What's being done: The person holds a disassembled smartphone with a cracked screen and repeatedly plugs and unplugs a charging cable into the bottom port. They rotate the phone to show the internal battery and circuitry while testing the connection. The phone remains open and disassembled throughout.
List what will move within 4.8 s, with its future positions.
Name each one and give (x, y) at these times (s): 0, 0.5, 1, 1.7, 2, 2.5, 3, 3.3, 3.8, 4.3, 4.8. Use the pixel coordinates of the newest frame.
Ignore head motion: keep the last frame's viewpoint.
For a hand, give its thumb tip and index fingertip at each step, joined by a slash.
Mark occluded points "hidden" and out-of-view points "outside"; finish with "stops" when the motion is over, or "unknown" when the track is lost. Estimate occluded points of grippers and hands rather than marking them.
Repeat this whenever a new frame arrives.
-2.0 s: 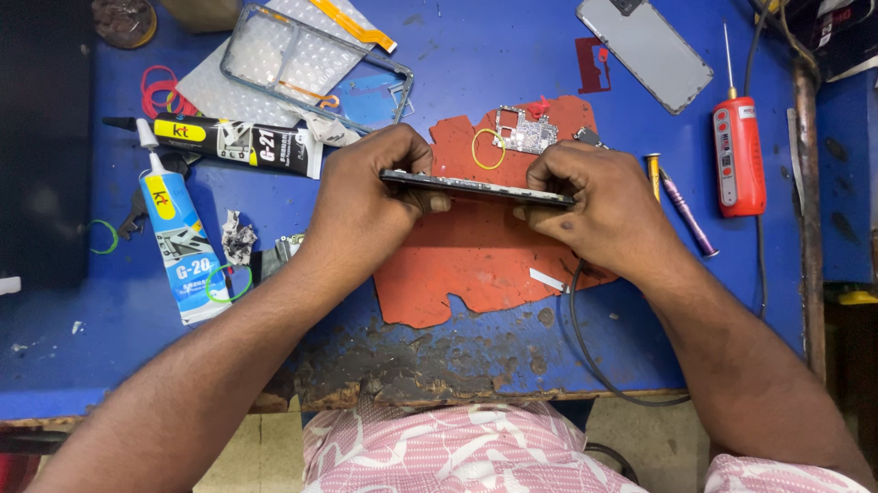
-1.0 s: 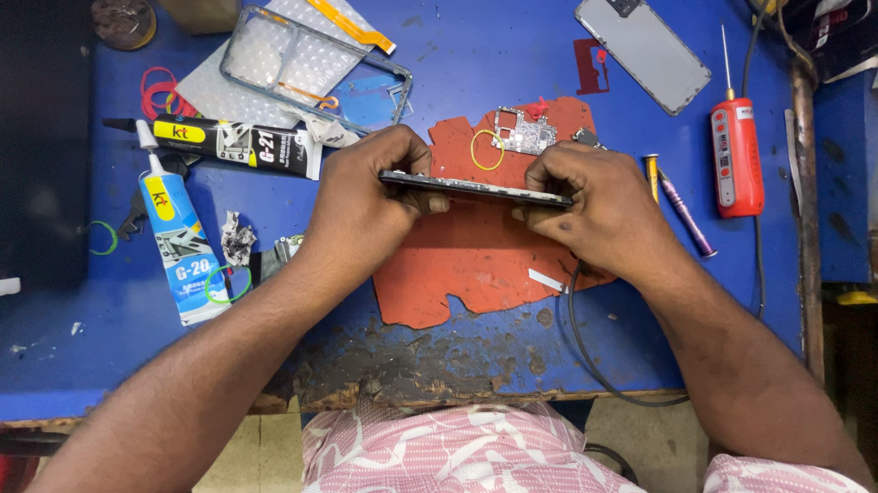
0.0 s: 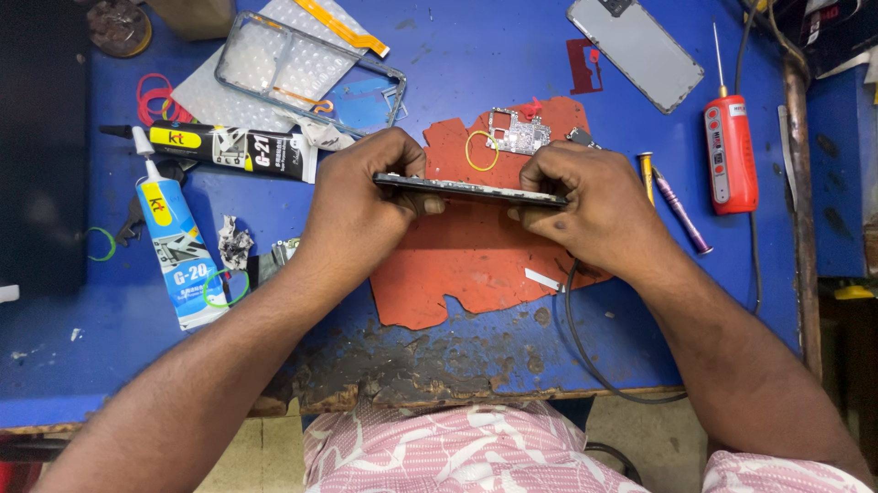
opened smartphone with exposed battery: (471, 190) (470, 191) (470, 191) (469, 193) (470, 192) (471, 192) (470, 192) (470, 191) (496, 210) (498, 218) (499, 222)
left hand: (441, 203)/(404, 187) (442, 204)/(403, 187) (443, 202)/(403, 187) (434, 203)/(401, 186) (438, 202)/(402, 187) (436, 202)/(404, 188) (436, 203)/(402, 186) (434, 203)/(404, 187) (443, 229)/(428, 197) (448, 236)/(424, 211) (447, 244)/(424, 216)
right hand: (527, 215)/(536, 192) (527, 216)/(536, 190) (524, 216)/(535, 191) (520, 218)/(538, 192) (519, 218)/(539, 193) (520, 217)/(538, 193) (520, 218)/(536, 192) (519, 217)/(538, 192) (558, 164)/(592, 158) (560, 166)/(588, 160) (571, 167)/(585, 157)

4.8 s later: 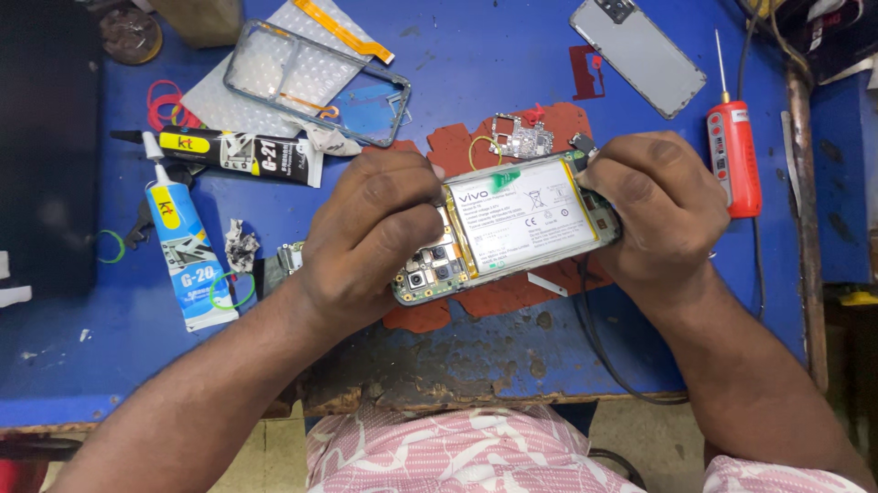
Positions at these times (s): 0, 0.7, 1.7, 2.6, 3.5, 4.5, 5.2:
opened smartphone with exposed battery: (505, 227) (505, 227) (514, 257) (514, 255) (506, 250) (508, 253) (484, 197)
left hand: (453, 249)/(430, 222) (449, 249)/(438, 218) (450, 263)/(440, 274) (452, 255)/(444, 272) (447, 267)/(449, 261) (451, 276)/(448, 266) (404, 203)/(419, 175)
right hand: (579, 172)/(594, 163) (576, 187)/(595, 170) (617, 194)/(614, 205) (617, 195)/(617, 204) (598, 185)/(612, 195) (587, 188)/(610, 203) (537, 199)/(552, 177)

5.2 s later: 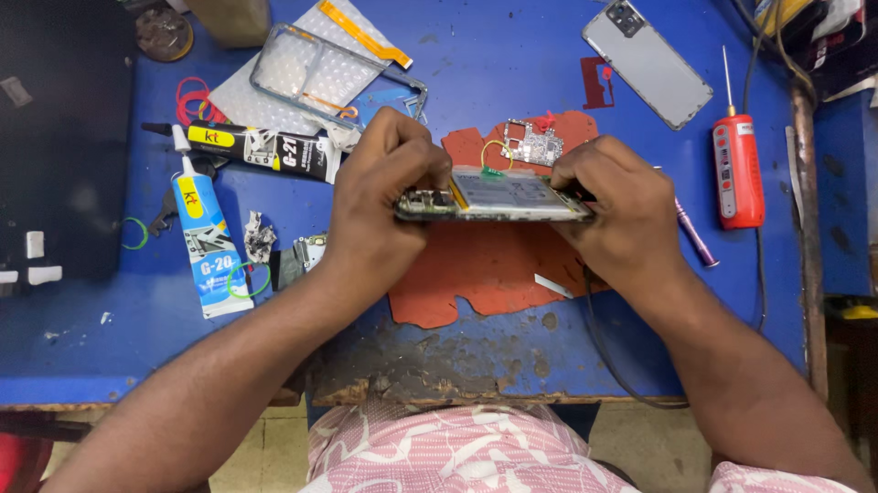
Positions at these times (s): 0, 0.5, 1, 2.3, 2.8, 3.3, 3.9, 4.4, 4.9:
left hand: (419, 202)/(436, 175) (453, 205)/(431, 182) stops
right hand: (546, 203)/(562, 181) (545, 221)/(551, 194) stops

